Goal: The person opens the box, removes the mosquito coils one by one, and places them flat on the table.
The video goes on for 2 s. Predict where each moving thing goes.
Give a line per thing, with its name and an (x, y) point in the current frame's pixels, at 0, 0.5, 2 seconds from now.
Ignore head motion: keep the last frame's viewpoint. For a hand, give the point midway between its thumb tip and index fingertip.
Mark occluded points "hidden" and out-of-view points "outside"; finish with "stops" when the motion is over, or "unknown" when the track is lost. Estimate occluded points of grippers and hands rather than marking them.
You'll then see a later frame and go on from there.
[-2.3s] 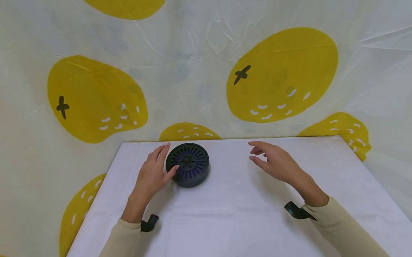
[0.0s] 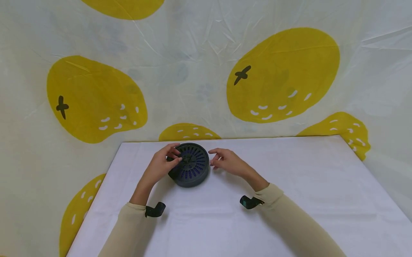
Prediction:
left hand: (184, 152) (187, 155) (190, 159)

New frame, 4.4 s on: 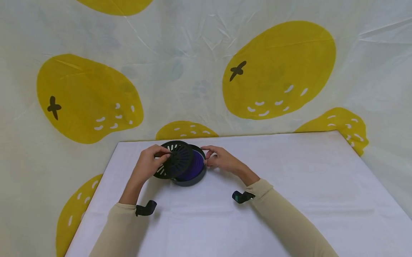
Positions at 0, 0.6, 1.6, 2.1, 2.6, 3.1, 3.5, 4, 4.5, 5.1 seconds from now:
black round slotted lid: (173, 160) (166, 160) (150, 162) (145, 165) (143, 168) (143, 171) stops
left hand: (173, 155) (166, 156) (150, 158) (144, 161) (142, 164) (142, 167) (143, 169) (143, 168) (148, 162) (159, 161)

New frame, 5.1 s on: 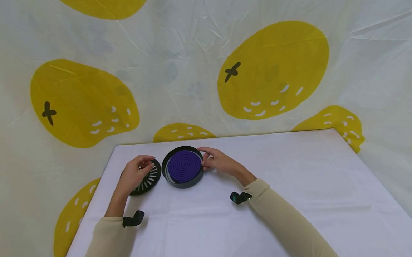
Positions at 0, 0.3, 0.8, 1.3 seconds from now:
left hand: (156, 163) (162, 162) (167, 161) (168, 163)

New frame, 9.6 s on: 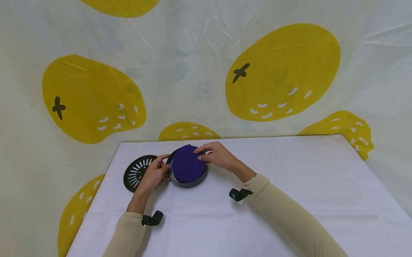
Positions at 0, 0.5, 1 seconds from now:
purple mosquito coil: (189, 162) (194, 159) (200, 157)
right hand: (200, 157) (206, 153) (211, 151)

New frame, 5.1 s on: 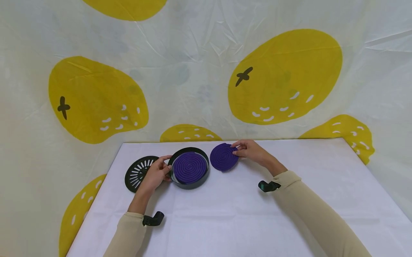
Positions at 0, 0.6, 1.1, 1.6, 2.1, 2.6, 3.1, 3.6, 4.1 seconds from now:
right hand: (237, 151) (236, 151) (237, 151) (236, 152) (237, 152) (239, 153) (237, 151) (231, 152) (221, 154)

